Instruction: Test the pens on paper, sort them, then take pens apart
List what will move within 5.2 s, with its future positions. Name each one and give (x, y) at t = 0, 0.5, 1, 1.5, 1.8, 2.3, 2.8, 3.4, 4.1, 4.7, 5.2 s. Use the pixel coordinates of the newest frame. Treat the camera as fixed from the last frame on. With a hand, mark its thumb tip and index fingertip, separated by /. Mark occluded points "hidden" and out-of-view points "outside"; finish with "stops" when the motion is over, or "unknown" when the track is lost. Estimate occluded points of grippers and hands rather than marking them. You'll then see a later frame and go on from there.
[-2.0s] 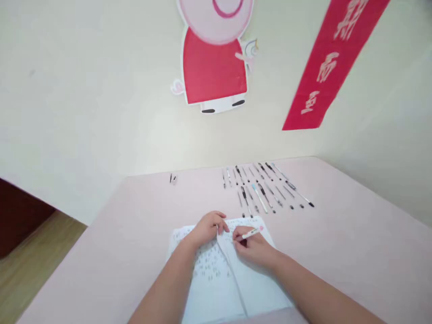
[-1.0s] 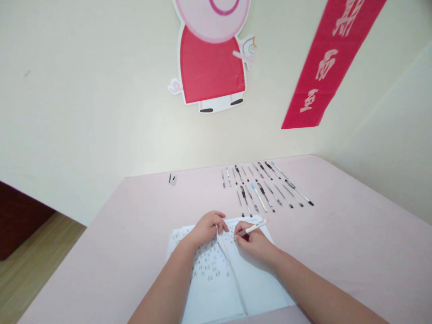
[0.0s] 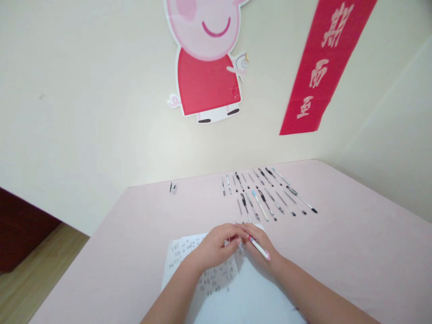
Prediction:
white and pink pen: (257, 246) (260, 246) (261, 245) (263, 246) (261, 241) (242, 213) (243, 211) (241, 210) stops
black ink refill: (171, 187) (171, 187) (171, 187) (171, 187) (171, 187) (171, 187) (171, 187) (171, 187) (171, 187) (171, 184) (190, 187)
left hand: (238, 241)/(249, 239) (261, 266)/(261, 259) (259, 268)/(260, 260) (262, 270)/(260, 261) (260, 268)/(259, 256) (236, 225)/(237, 223) (235, 229)/(236, 227) (234, 223)/(237, 216) (216, 206)/(219, 203) (179, 190)/(173, 184) (187, 194)/(192, 191)
right hand: (240, 239)/(232, 228) (244, 237)/(237, 224) (244, 240)/(236, 223) (244, 243)/(236, 225) (246, 236)/(239, 215) (248, 232)/(243, 213) (247, 233)/(242, 213) (244, 237)/(237, 234) (242, 244)/(240, 247) (242, 243)/(238, 245) (241, 243)/(235, 242)

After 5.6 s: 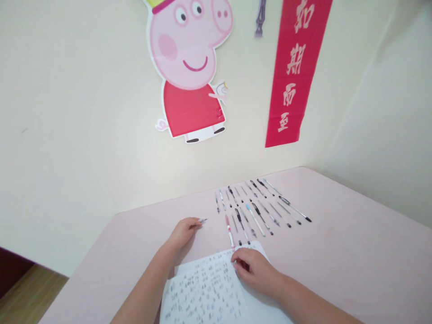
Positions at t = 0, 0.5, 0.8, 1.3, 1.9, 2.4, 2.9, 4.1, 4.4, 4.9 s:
translucent pen grip section: hidden hidden hidden (193, 231) (182, 239) (178, 238) hidden hidden hidden (176, 234)
left hand: (197, 228)/(203, 227) (198, 233)/(203, 229) (198, 227)/(201, 226) (202, 233)/(199, 224) (188, 235)/(186, 230) (185, 234)/(181, 229) (190, 239)/(192, 240) (197, 241)/(199, 237) (195, 241)/(198, 238) (181, 234)/(181, 232)
right hand: (239, 266)/(233, 266) (239, 267)/(233, 267) (239, 267)/(232, 267) (239, 265)/(233, 268) (238, 265)/(232, 266) (217, 241)/(214, 243) (206, 227)/(202, 225) (201, 237)/(200, 238) (202, 234)/(200, 236) (194, 233)/(191, 233)

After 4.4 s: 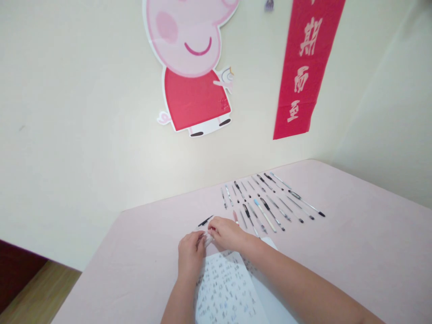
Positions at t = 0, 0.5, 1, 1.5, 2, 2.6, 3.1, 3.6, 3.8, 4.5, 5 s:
translucent pen grip section: hidden (184, 231) (185, 232) (194, 238) (200, 237) (201, 237) (194, 237) (192, 236) (192, 236) (194, 236) (196, 236)
left hand: (204, 238)/(206, 235) (189, 231)/(189, 229) (189, 233)/(189, 231) (197, 236)/(199, 231) (201, 237)/(205, 232) (205, 237)/(207, 234) (198, 233)/(200, 230) (196, 232)/(196, 230) (196, 233)/(196, 230) (198, 235)/(200, 231) (201, 235)/(203, 232)
right hand: (210, 231)/(209, 232) (202, 229)/(199, 230) (202, 231)/(201, 230) (217, 229)/(214, 231) (213, 230)/(210, 231) (210, 231)/(210, 232) (213, 224)/(212, 228) (207, 224)/(204, 225) (205, 224)/(202, 225) (207, 223)/(205, 225) (211, 220)/(212, 220)

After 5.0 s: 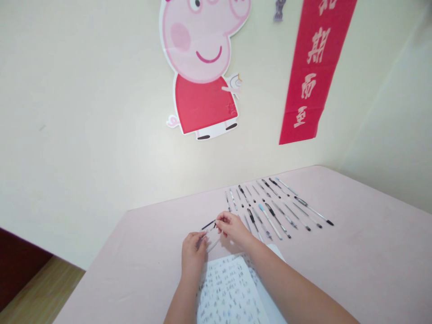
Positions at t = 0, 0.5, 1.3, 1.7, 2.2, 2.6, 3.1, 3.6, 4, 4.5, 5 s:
black ink refill: (209, 224) (209, 224) (209, 224) (209, 224) (211, 224) (210, 225) (210, 226) (218, 225) (221, 231) (224, 233) (217, 234)
right hand: (217, 223)/(217, 224) (211, 228)/(213, 228) (211, 233)/(211, 232) (212, 231)/(212, 231) (222, 218)/(219, 219) unknown

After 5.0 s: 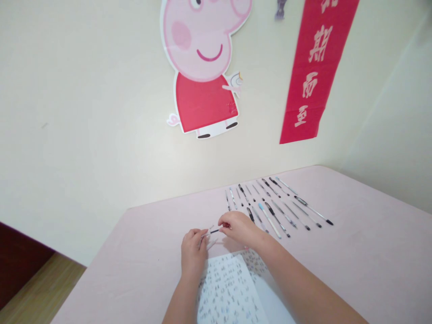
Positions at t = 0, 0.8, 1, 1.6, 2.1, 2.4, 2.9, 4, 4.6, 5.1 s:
black ink refill: (215, 231) (204, 226) (203, 224) (202, 223) (203, 222) (205, 223) (210, 227) (210, 228) (204, 223) (201, 223)
right hand: (221, 228)/(218, 227) (223, 224)/(216, 224) (218, 236)/(210, 234) (220, 232)/(219, 234) (223, 230)/(220, 231) (222, 220)/(216, 216) (222, 212)/(221, 207) (218, 219)/(216, 213) (217, 232)/(211, 230) (219, 238)/(216, 239)

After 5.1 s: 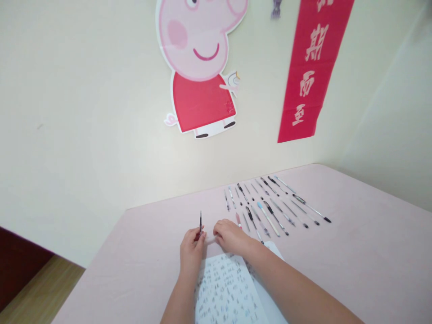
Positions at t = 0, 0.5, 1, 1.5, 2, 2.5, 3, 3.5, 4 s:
black ink refill: (200, 222) (205, 225) (208, 225) (208, 225) (209, 226) (210, 226) (210, 226) (210, 228) (210, 230)
clear pen barrel: (211, 239) (224, 213) (225, 208) (222, 209) (226, 213) (224, 211) (223, 213) (220, 220) (217, 223)
right hand: (218, 237)/(215, 238) (229, 214)/(226, 215) (229, 211)/(226, 209) (226, 212)/(221, 212) (227, 216)/(228, 214) (226, 213)/(223, 212) (224, 215)/(222, 214) (222, 222)/(216, 220) (220, 226)/(216, 224)

